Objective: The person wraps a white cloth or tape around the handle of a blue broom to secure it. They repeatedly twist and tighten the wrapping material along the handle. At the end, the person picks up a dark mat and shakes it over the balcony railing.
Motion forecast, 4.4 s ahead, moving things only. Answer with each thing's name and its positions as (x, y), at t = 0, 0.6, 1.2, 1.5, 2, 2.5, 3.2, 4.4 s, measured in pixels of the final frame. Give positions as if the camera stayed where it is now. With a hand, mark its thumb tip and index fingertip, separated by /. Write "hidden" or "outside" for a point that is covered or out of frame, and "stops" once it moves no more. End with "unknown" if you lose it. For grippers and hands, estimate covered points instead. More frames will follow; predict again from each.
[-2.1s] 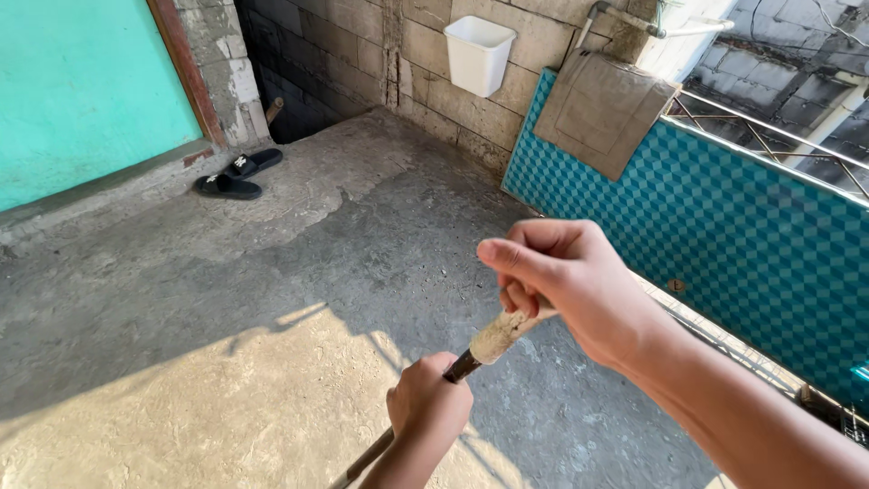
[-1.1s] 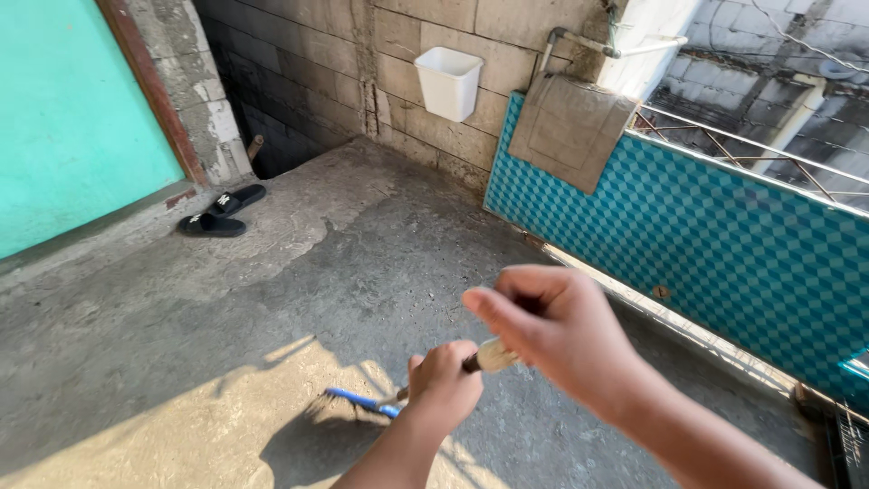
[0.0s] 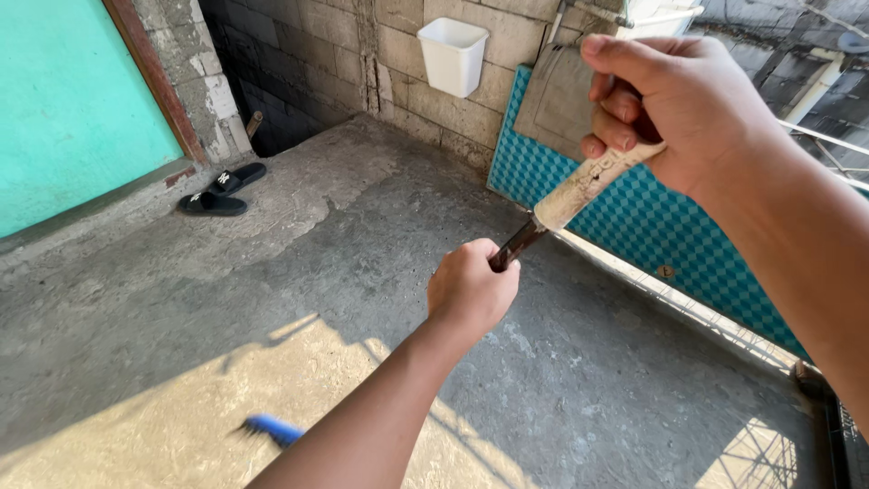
blue broom with white-tipped handle: (428, 319) (435, 331) (405, 397) (392, 333) (214, 436) outside outside outside
left hand: (504, 270)/(499, 281) (501, 297)/(504, 298) (457, 361)/(462, 363) (429, 306)/(418, 309) (104, 427)/(90, 410) outside unknown
right hand: (583, 58)/(590, 95) (501, 215)/(527, 254) (424, 308)/(463, 327) (346, 177)/(390, 234) outside outside outside (8, 449)/(8, 389)

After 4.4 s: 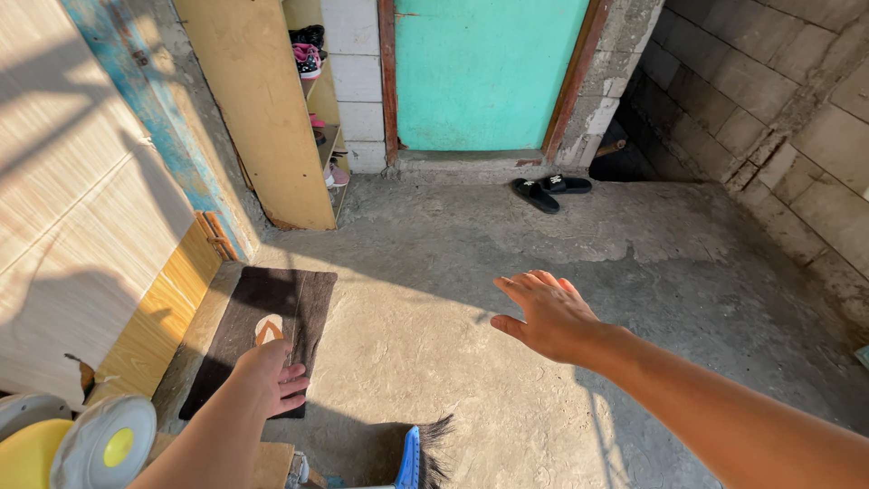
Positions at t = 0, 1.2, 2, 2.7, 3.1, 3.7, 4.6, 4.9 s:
dark mat with sandal print: (265, 337) (265, 337) (265, 337) (303, 311) (351, 333) (486, 335) (659, 282) (707, 303)
left hand: (287, 348)/(286, 355) (357, 353)/(343, 338) (339, 389)/(325, 365) (314, 391)/(312, 380) (414, 327)/(420, 324) (499, 291)/(505, 284) (729, 213)/(754, 195) (825, 214)/(849, 198)
right hand: (492, 324)/(498, 284) (473, 345)/(486, 330) (472, 362)/(486, 348) (475, 370)/(488, 358) (481, 372)/(494, 354) (524, 363)/(540, 350) outside outside

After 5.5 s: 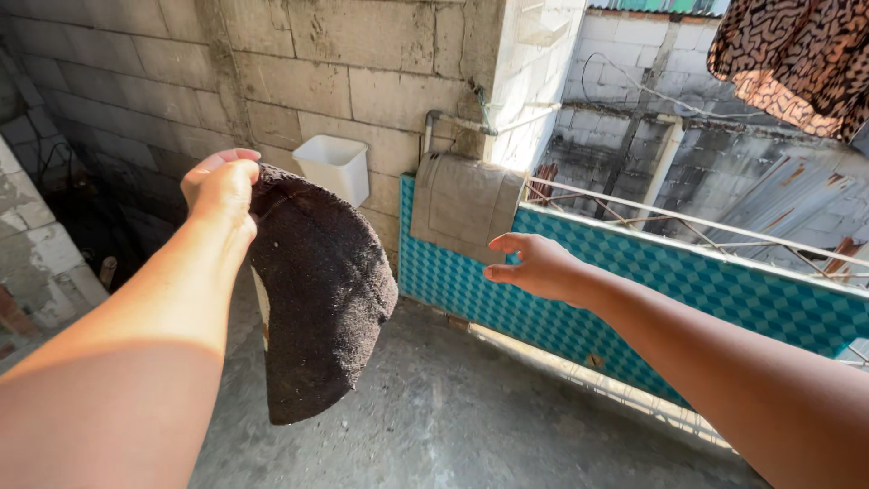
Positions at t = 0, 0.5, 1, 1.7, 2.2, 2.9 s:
dark mat with sandal print: (320, 288) (432, 191) (530, 73) (646, 105) (671, 118) (640, 158)
left hand: (256, 175)/(257, 157) (409, 85)/(412, 66) outside (638, 43)/(627, 28) (591, 106)/(586, 103) (571, 126)/(564, 121)
right hand: (486, 276)/(494, 249) (490, 146)/(491, 124) (547, 40)/(551, 40) (661, 45)/(664, 57) (668, 96)/(677, 108) (633, 138)/(640, 145)

